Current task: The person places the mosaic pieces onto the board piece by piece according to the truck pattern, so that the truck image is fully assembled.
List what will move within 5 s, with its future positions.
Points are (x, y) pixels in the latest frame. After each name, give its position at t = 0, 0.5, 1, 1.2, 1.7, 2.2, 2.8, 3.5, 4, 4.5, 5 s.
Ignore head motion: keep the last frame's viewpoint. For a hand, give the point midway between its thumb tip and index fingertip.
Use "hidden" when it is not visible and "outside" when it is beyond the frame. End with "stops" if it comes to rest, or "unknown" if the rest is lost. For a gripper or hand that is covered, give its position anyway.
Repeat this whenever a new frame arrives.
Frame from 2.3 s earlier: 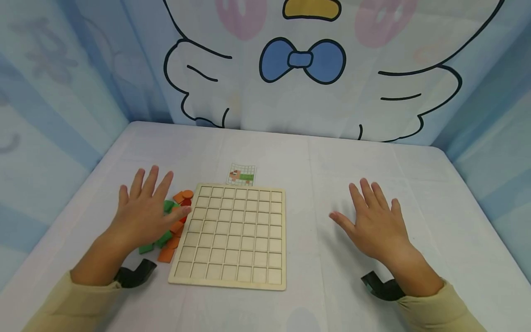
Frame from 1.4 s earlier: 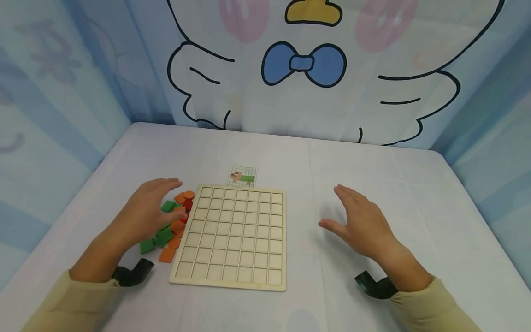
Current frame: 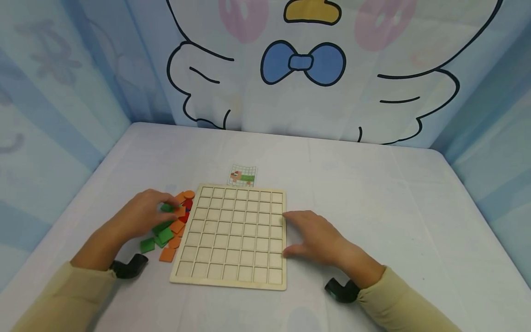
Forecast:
orange square tile: (180, 211) (180, 211) (180, 210) (180, 210) (179, 209) (184, 216) (191, 232) (192, 238) stops
left hand: (184, 213) (184, 213) (185, 211) (184, 211) (184, 209) (189, 217) (196, 233) (198, 239) (199, 241) (201, 241) (192, 216)

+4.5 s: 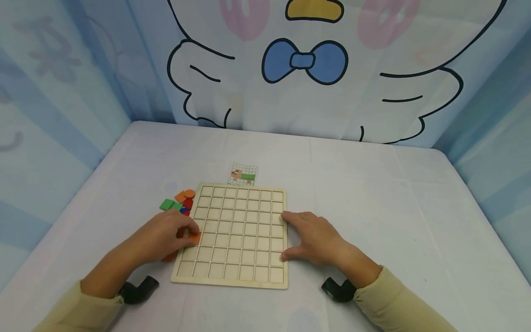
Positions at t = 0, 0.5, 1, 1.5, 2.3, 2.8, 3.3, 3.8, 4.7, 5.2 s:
orange square tile: (181, 196) (181, 196) (181, 196) (181, 196) (181, 195) (180, 193) (178, 193) (178, 194) (188, 200) (196, 205)
left hand: (201, 240) (192, 215) (185, 200) (186, 196) (186, 194) (184, 194) (182, 193) (182, 194) (192, 200) (198, 205)

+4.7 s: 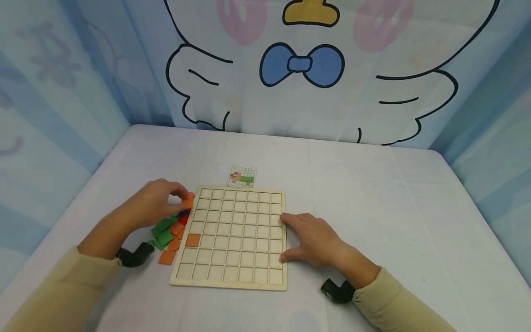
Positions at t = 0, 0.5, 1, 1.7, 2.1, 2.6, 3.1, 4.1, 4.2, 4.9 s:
orange square tile: (187, 203) (195, 207) (198, 214) (201, 221) (204, 226) (206, 231) (207, 234) (208, 239) stops
left hand: (191, 202) (197, 208) (201, 214) (206, 223) (208, 226) (209, 230) (211, 233) (211, 238) stops

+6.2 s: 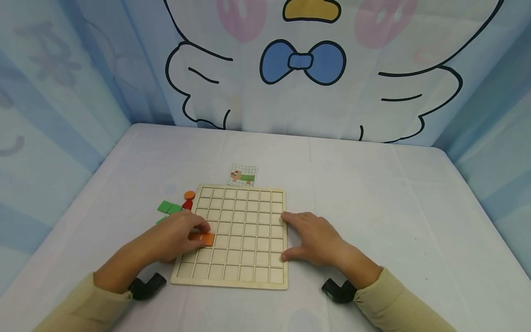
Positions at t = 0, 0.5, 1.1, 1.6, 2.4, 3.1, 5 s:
orange square tile: hidden hidden hidden (178, 227) (178, 227) (178, 227) (199, 233)
left hand: (211, 238) (208, 233) (196, 218) (187, 219) (183, 227) (180, 229) (203, 232)

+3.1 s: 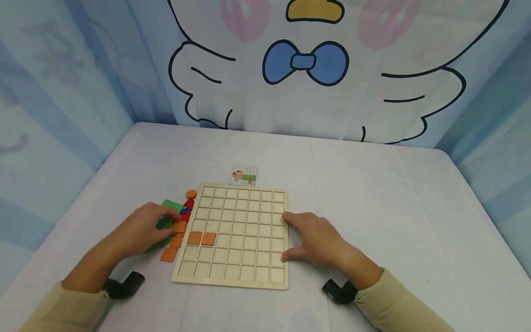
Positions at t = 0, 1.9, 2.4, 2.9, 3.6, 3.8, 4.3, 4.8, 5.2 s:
orange square tile: (179, 226) (201, 232) (208, 235) (213, 237) (220, 239) stops
left hand: (182, 227) (204, 231) (210, 233) (216, 236) (222, 237) stops

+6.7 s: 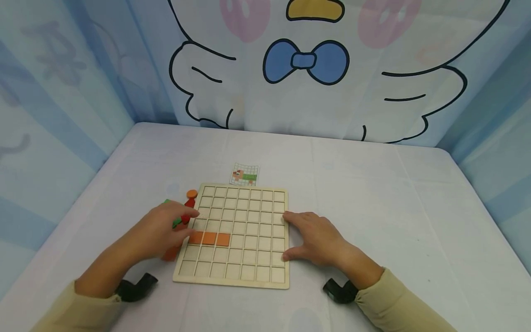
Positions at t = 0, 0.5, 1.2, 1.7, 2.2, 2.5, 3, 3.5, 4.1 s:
left hand: (201, 224) (187, 221) (183, 227) (184, 230) stops

